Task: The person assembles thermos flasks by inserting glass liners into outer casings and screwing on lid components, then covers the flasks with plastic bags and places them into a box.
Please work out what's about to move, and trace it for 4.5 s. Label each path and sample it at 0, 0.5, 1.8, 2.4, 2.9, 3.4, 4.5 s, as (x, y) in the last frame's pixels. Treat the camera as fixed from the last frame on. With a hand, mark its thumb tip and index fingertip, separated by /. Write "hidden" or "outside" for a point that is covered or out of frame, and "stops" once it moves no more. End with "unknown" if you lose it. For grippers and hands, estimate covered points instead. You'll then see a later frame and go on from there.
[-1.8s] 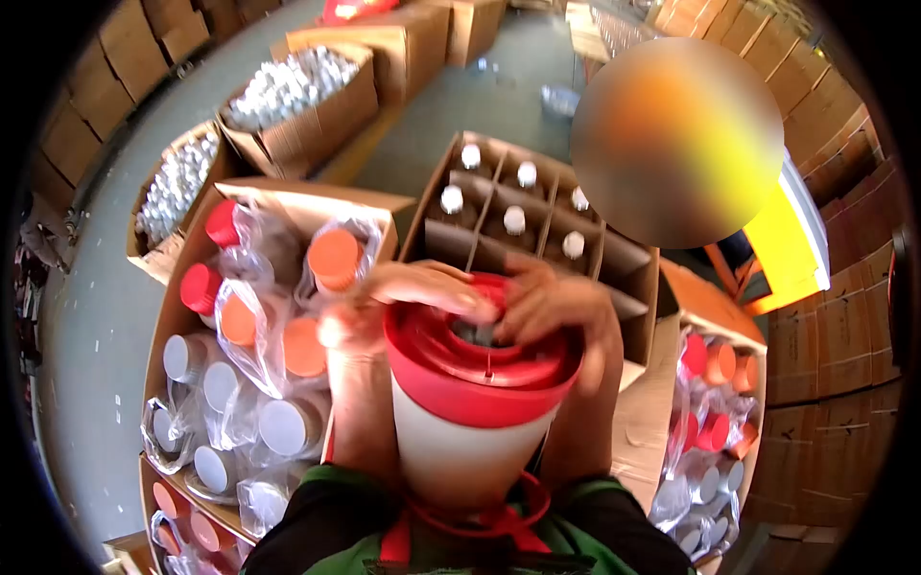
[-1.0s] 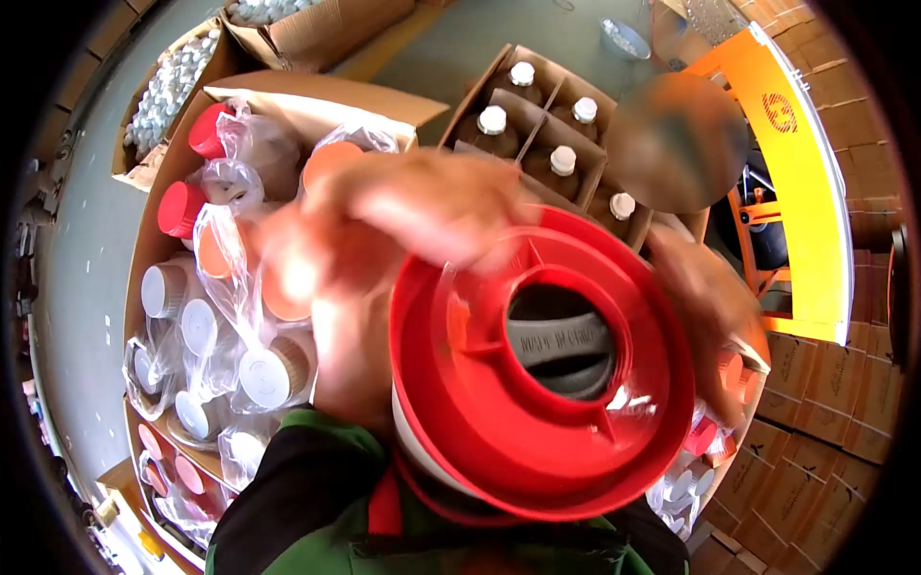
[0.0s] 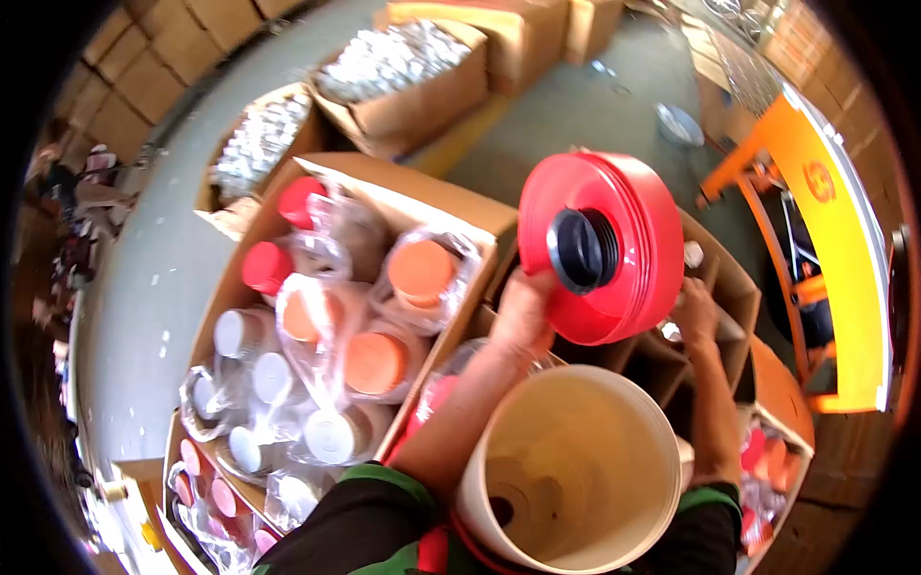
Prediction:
red threaded thermos base: (600, 247) (393, 215) outside outside outside outside outside
black threaded plug: (581, 250) hidden outside outside hidden outside hidden
silvery glass liner: (672, 329) outside outside stops
left hand: (562, 265)/(569, 243) (505, 229)/(562, 208) outside outside outside/(143, 476) outside/(306, 541) outside
right hand: (666, 299)/(678, 284) outside outside unknown

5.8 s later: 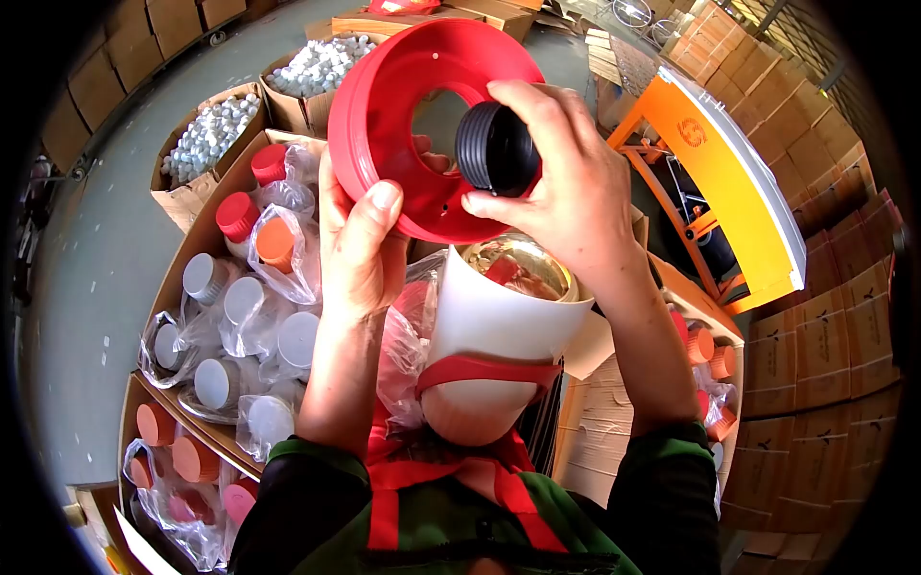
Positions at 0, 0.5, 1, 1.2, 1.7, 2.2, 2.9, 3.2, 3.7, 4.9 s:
red threaded thermos base: (432, 129) (436, 145) (439, 160) (439, 157) (427, 149) (409, 136) (411, 147) (396, 146) (514, 163) (448, 168)
black threaded plug: (497, 148) (470, 150) (472, 163) (475, 161) (461, 151) (457, 146) (447, 148) (444, 160) (472, 135) (482, 190)
left hand: (394, 187)/(379, 121) (424, 208)/(379, 133) (406, 196)/(391, 131) (416, 203)/(396, 129) (429, 184)/(393, 128) (390, 197)/(374, 136) (410, 226)/(374, 154) (430, 241)/(373, 160) (509, 268)/(497, 186) (414, 221)/(403, 152)
right hand: (480, 196)/(506, 94) (460, 198)/(471, 104) (461, 208)/(465, 117) (463, 207)/(466, 117) (460, 194)/(460, 112) (473, 191)/(472, 106) (458, 206)/(456, 93) (461, 196)/(435, 100) (543, 145)/(504, 144) (496, 252)/(507, 214)

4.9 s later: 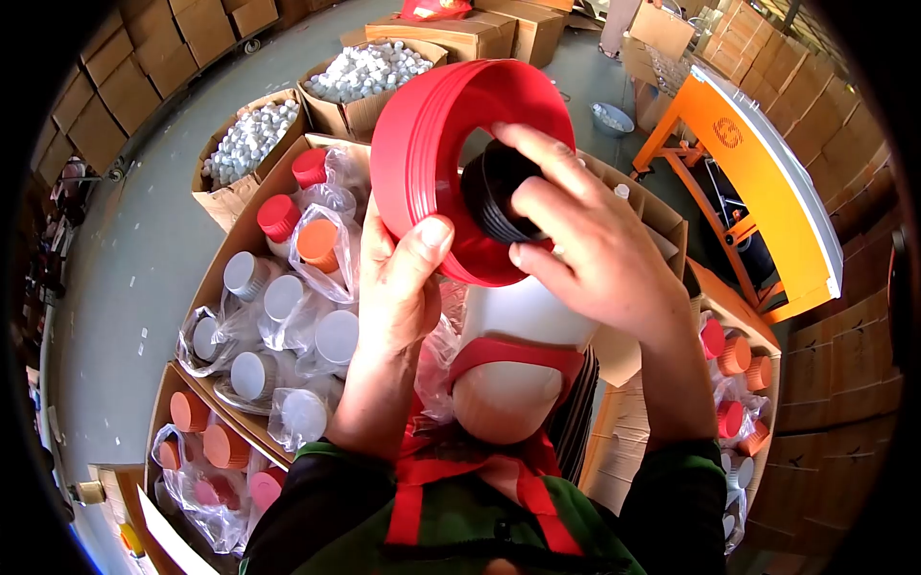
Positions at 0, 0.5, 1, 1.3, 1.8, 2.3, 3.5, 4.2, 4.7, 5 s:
red threaded thermos base: (468, 170) (467, 169) (448, 165) (437, 160) (491, 159) (431, 173) (510, 195) (456, 195) (486, 170) (519, 186)
black threaded plug: (504, 191) (504, 173) (477, 176) (480, 161) (446, 154) hidden (484, 186) (496, 157) (503, 141) (495, 159)
left hand: (433, 220)/(427, 156) (429, 224)/(420, 153) (419, 226)/(398, 166) (458, 249)/(404, 182) (514, 283)/(461, 189) (488, 291)/(384, 197) (492, 341)/(538, 207) (435, 292)/(475, 194) (401, 150)/(483, 129) (518, 322)/(498, 190)
right hand: (518, 252)/(528, 214) (500, 222)/(507, 116) (494, 236)/(468, 134) (465, 205)/(495, 104) (500, 164)/(471, 137) (434, 226)/(459, 112) (571, 166)/(511, 143) (447, 174)/(466, 146) (493, 151)/(519, 118) (489, 165)/(496, 138)

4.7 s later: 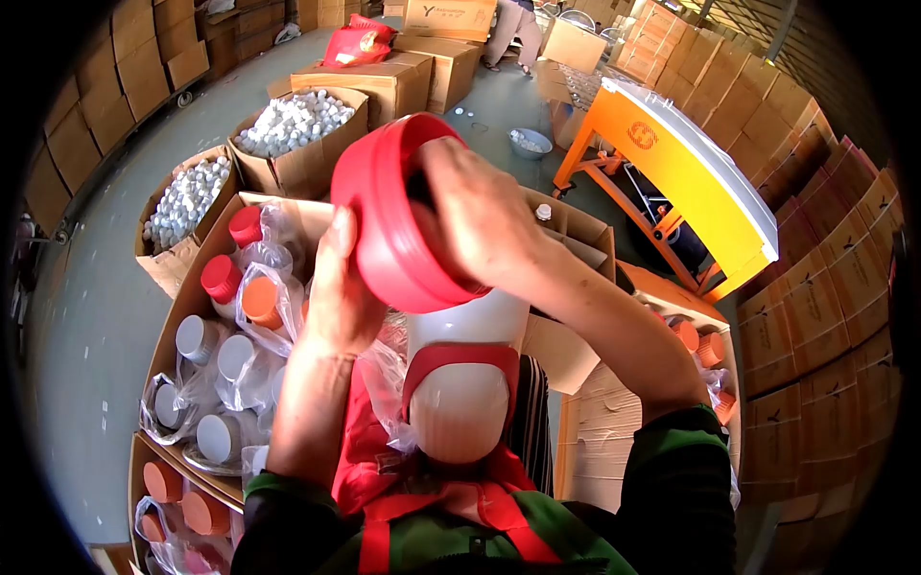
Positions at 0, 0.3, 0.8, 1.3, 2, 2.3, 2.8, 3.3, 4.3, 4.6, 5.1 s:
red threaded thermos base: (406, 216) (435, 225) (383, 231) (384, 244) (401, 240) (374, 252) (401, 216) (446, 200) (389, 190) (343, 162) (382, 195)
black threaded plug: (419, 187) (413, 204) (404, 235) (409, 235) (417, 234) (420, 234) (412, 209) (427, 196) (419, 186) (392, 187) (349, 189)
left hand: (333, 208)/(400, 179) (450, 341)/(419, 231) (275, 225)/(338, 189) (322, 298)/(349, 191) (296, 307)/(338, 164) (322, 315)/(355, 232) (302, 200)/(352, 172) (473, 305)/(457, 224) (407, 248)/(389, 204) (395, 242)/(335, 188) (396, 287)/(361, 212)
right hand: (411, 197)/(430, 165) (408, 211)/(413, 185) (428, 277)/(385, 203) (398, 304)/(418, 187) (398, 282)/(409, 200) (384, 271)/(419, 207) (401, 222)/(414, 161) (458, 172)/(430, 162) (396, 221)/(430, 118) (370, 125)/(343, 154) (401, 171)/(367, 166)

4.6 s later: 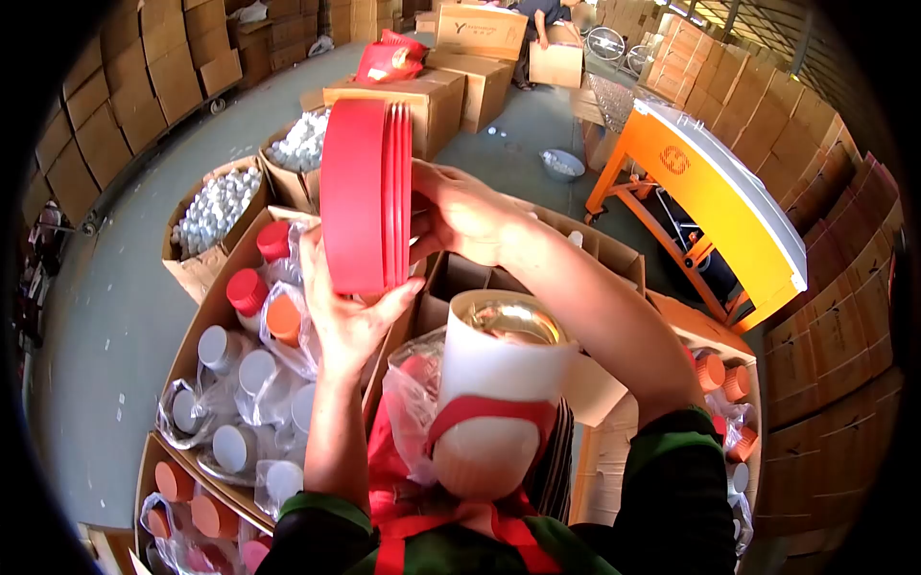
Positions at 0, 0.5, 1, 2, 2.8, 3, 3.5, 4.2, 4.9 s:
red threaded thermos base: (367, 197) (406, 235) (325, 270) (365, 278) (359, 267) (369, 279) (369, 295) (350, 287) (358, 286)
black threaded plug: (417, 228) (372, 228) (359, 301) (394, 271) (382, 269) (407, 264) (382, 296) (381, 282) (371, 296)
left hand: (419, 283)/(358, 224) (420, 329)/(383, 257) (291, 305)/(297, 270) (370, 340)/(346, 274) (379, 332)/(336, 289) (418, 356)/(343, 305) (315, 328)/(318, 281) (346, 360)/(331, 286) (293, 323)/(298, 282)
right hand: (394, 160)/(368, 187) (426, 212)/(392, 203) (375, 346)/(350, 257) (397, 312)/(395, 230) (399, 335)/(386, 233) (386, 319)/(389, 228) (406, 339)/(358, 268) (393, 315)/(378, 240) (401, 331)/(358, 280)

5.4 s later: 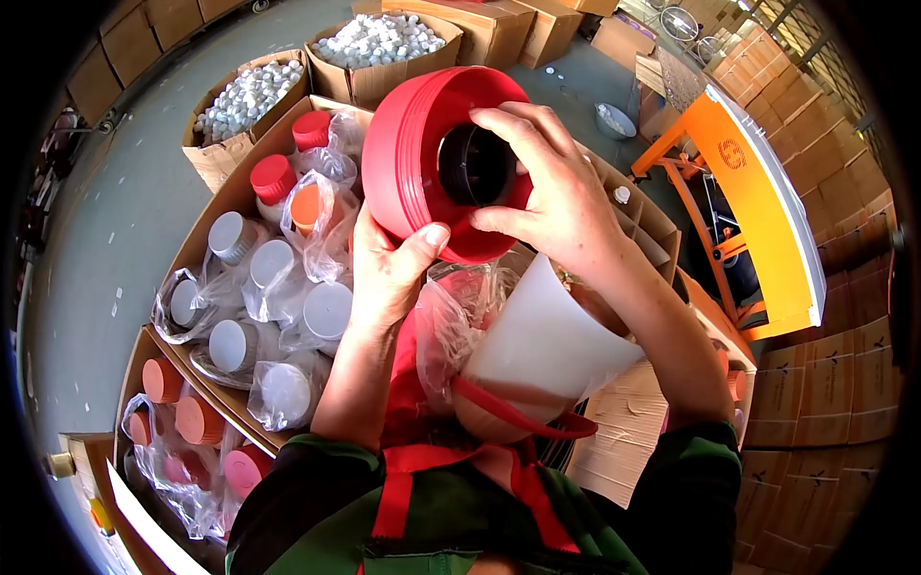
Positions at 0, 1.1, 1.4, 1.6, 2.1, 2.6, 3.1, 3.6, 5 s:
red threaded thermos base: (449, 165) (472, 158) (458, 163) (447, 167) (460, 168) (470, 166) (508, 166) (542, 141) (623, 275)
black threaded plug: (476, 165) hidden hidden (469, 178) (477, 179) (484, 163) (491, 147) (498, 132) (633, 240)
left hand: (440, 223)/(420, 166) (500, 266)/(434, 172) (498, 258)/(436, 181) (455, 238)/(420, 180) (452, 236)/(422, 171) (494, 259)/(443, 174) (436, 271)/(466, 157) (515, 282)/(546, 219) (643, 284)/(627, 229)
right hand: (479, 213)/(484, 117) (481, 179)/(481, 134) (508, 143)/(505, 168) (478, 221)/(463, 134) (483, 232)/(463, 133) (473, 206)/(465, 133) (493, 179)/(490, 128) (564, 117)/(513, 101) (709, 260)/(643, 249)

